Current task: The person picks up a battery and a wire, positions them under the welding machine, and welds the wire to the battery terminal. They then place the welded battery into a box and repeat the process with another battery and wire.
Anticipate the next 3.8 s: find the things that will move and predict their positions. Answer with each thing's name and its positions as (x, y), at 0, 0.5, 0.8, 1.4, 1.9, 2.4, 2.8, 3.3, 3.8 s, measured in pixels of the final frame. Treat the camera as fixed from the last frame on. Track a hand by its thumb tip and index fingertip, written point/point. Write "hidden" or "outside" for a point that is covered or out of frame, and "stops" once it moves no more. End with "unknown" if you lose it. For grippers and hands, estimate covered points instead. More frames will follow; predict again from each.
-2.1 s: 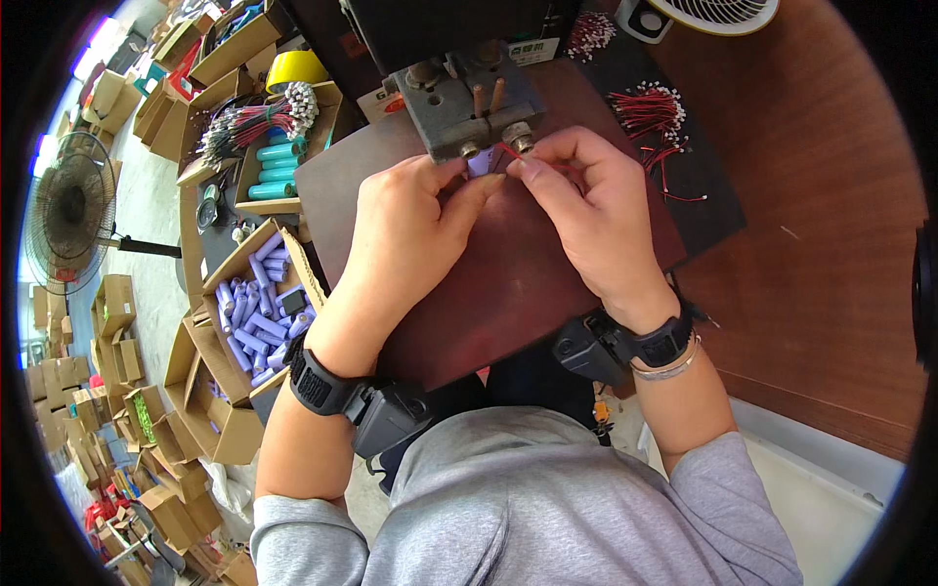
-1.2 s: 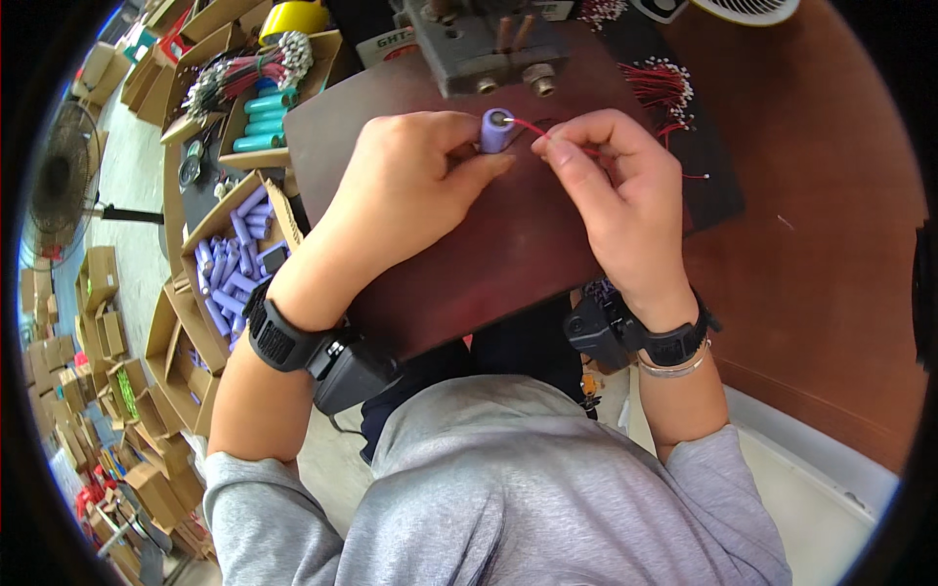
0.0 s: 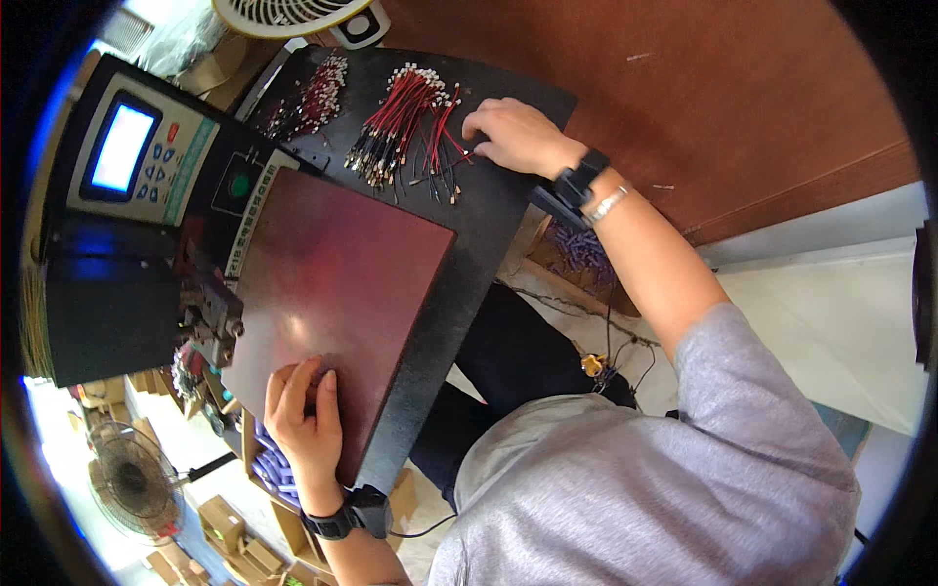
purple cylindrical battery: hidden hidden hidden hidden hidden (268, 428) (308, 418) (287, 340) (286, 302)
red and black wire lead: (459, 155) (473, 153) (400, 317) (351, 417) (368, 388) (287, 417) (299, 412) (295, 318) (283, 295)
left hand: (323, 373)/(313, 359) (327, 378)/(315, 362) (301, 377)/(319, 362) (331, 444)/(337, 437) (275, 418)/(268, 406) (264, 445)/(239, 419) (312, 425)/(302, 404) (299, 356)/(280, 337) (301, 317)/(285, 305)
right hand: (480, 142)/(478, 133) (505, 140)/(513, 130) (447, 302)/(449, 288) (363, 420)/(360, 411) (393, 387)/(368, 386) (297, 422)/(287, 417) (317, 414)/(298, 409) (304, 319)/(300, 312) (278, 295)/(289, 292)

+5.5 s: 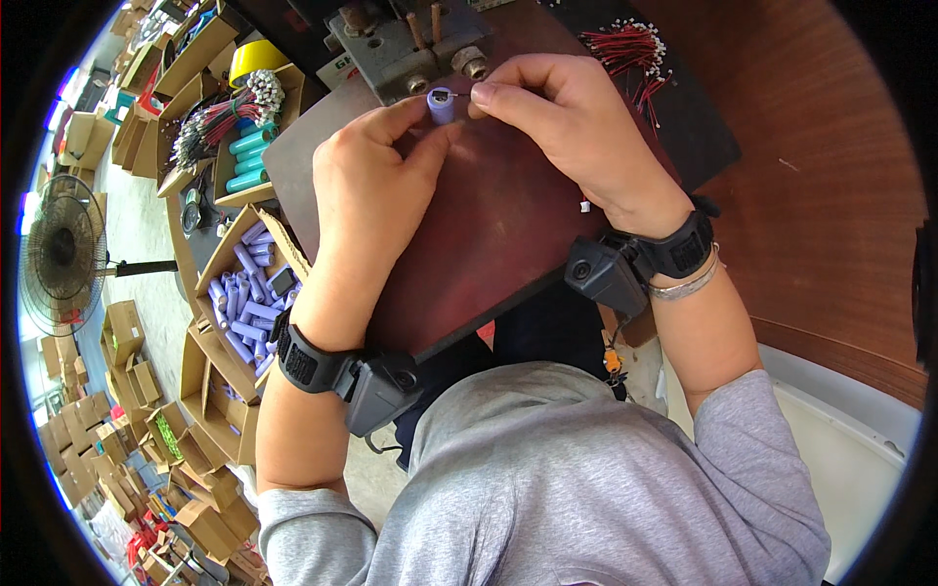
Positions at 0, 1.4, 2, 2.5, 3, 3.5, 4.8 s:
purple cylindrical battery: (441, 105) (449, 128) (407, 257) (392, 198) (438, 115) (445, 122) (450, 116)
red and black wire lead: (469, 97) (565, 134) (568, 194) (593, 226) (473, 103) (465, 108) (458, 101)
left hand: (446, 132)/(430, 109) (454, 156)/(437, 128) (407, 358)/(422, 240) (353, 186)/(393, 170) (463, 131)/(450, 110) (455, 134)/(448, 108) (444, 135)/(443, 106)
right hand: (481, 97)/(478, 105) (594, 150)/(575, 130) (597, 215)/(593, 202) (616, 219)/(626, 190) (500, 111)/(493, 102) (474, 113)/(479, 109) (472, 106)/(485, 111)

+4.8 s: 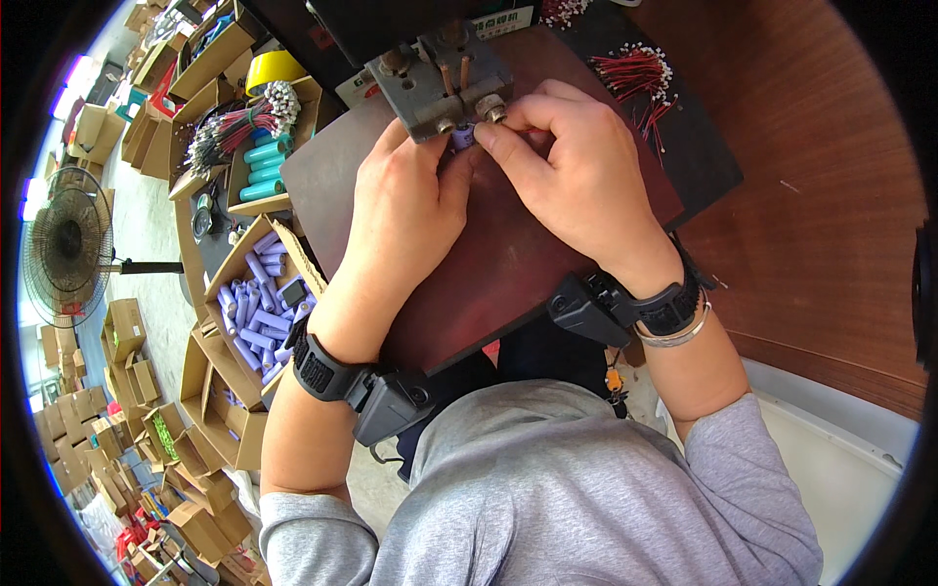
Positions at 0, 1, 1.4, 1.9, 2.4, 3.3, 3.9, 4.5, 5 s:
purple cylindrical battery: (463, 136) (460, 135) (459, 127) (456, 137) (456, 134) (453, 132) (688, 282) hidden hidden
red and black wire lead: hidden hidden hidden hidden hidden hidden hidden (660, 119) (736, 126)
left hand: (461, 158)/(461, 131) (467, 156)/(460, 136) (464, 154)/(463, 128) (468, 158)/(463, 130) (468, 158)/(466, 134) (478, 162)/(462, 127) (474, 185)/(473, 159) (468, 222)/(463, 187) (480, 214)/(473, 181)
right hand: (490, 133)/(501, 137) (498, 134)/(501, 130) (498, 130)/(501, 128) (499, 132)/(500, 130) (498, 136)/(497, 130) (510, 141)/(508, 134) (732, 259)/(730, 253) (688, 121)/(686, 113) (770, 164)/(771, 156)

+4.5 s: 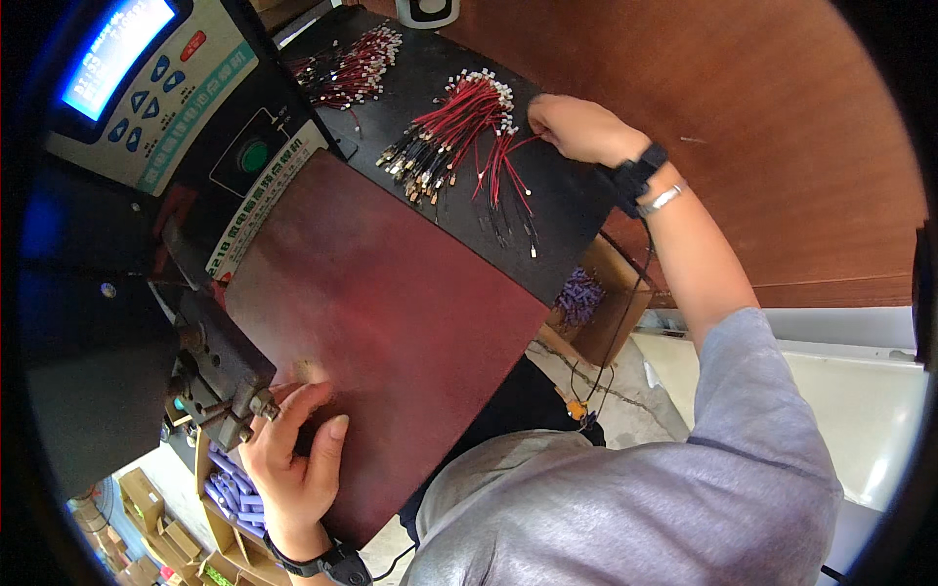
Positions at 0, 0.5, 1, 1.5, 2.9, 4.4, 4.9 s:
red and black wire lead: (519, 144) (595, 150) (439, 479) (453, 494) (427, 426) (430, 418) (435, 415)
left hand: (341, 417)/(320, 389) (345, 411)/(324, 384) (359, 510)/(373, 499) (220, 487)/(214, 473) (319, 365)/(298, 338) (313, 362)/(295, 338) (313, 360)/(294, 339)
right hand: (551, 131)/(546, 122) (655, 178)/(652, 166) (506, 455)/(487, 434) (462, 484)/(452, 488) (312, 347)/(314, 339) (314, 358)/(317, 345) (312, 358)/(317, 348)

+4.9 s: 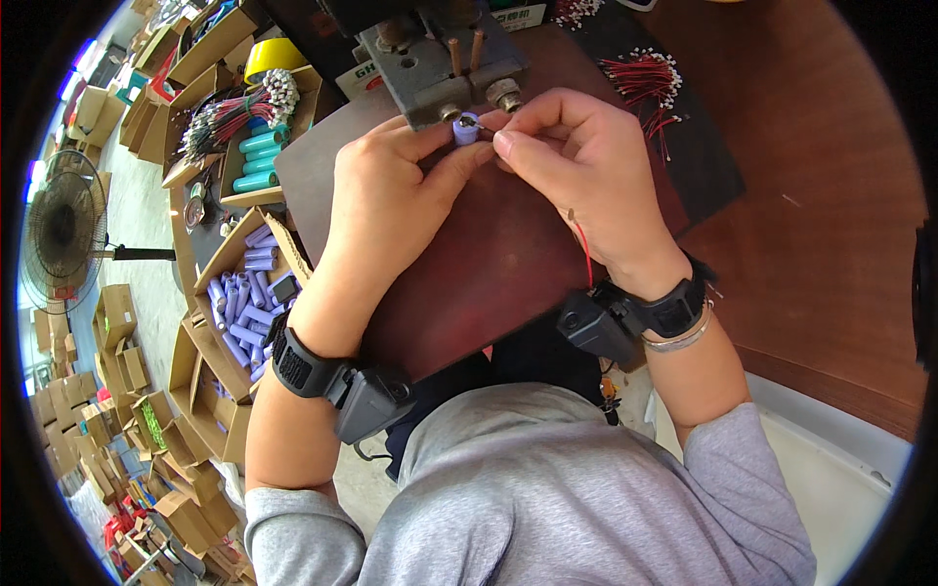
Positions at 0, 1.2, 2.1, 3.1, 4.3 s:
purple cylindrical battery: (466, 129) (468, 131) (459, 120) (447, 116) (458, 127)
red and black wire lead: (585, 249) (584, 248) (567, 249) (662, 240) (585, 222)
right hand: (505, 137)/(504, 138) (502, 133)/(501, 136) (505, 139)/(500, 136) (651, 261)/(644, 240) (593, 240)/(589, 222)

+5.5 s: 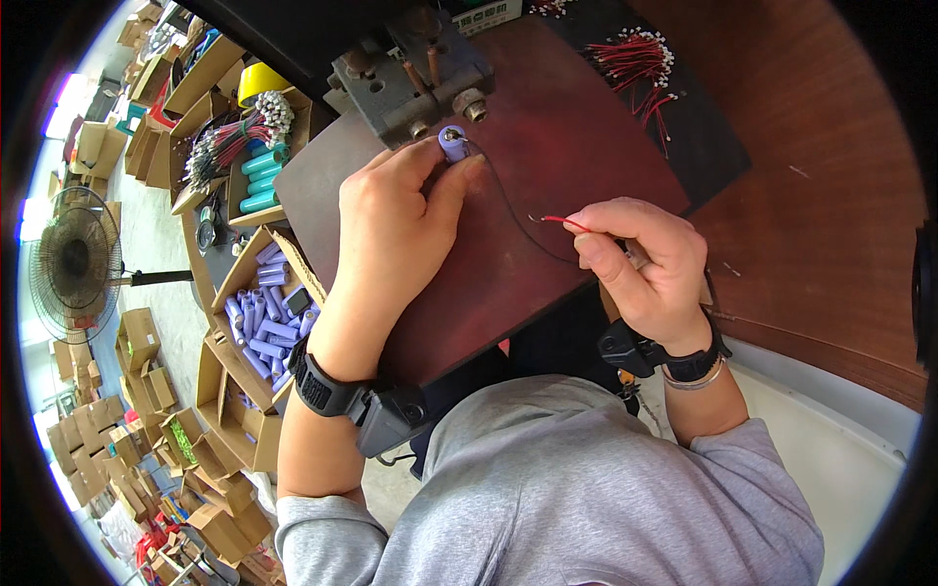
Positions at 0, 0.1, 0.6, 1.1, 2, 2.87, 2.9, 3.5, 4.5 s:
purple cylindrical battery: (453, 144) (450, 142) (450, 148) (448, 138) (458, 242) (450, 135) stops
red and black wire lead: (567, 224) (565, 224) (565, 229) (564, 225) (646, 177) (512, 120) stops
left hand: (472, 166)/(449, 168) (473, 166)/(446, 170) (466, 168)/(450, 159) (462, 166)/(444, 161) (454, 245)/(465, 192) (470, 154)/(456, 154) stops
right hand: (578, 242)/(576, 223) (578, 242)/(576, 223) (574, 244)/(576, 225) (575, 242)/(576, 224) (679, 194)/(670, 180) (529, 119)/(516, 118) (528, 121)/(515, 119) (529, 125)/(520, 123) (532, 125)/(522, 124)

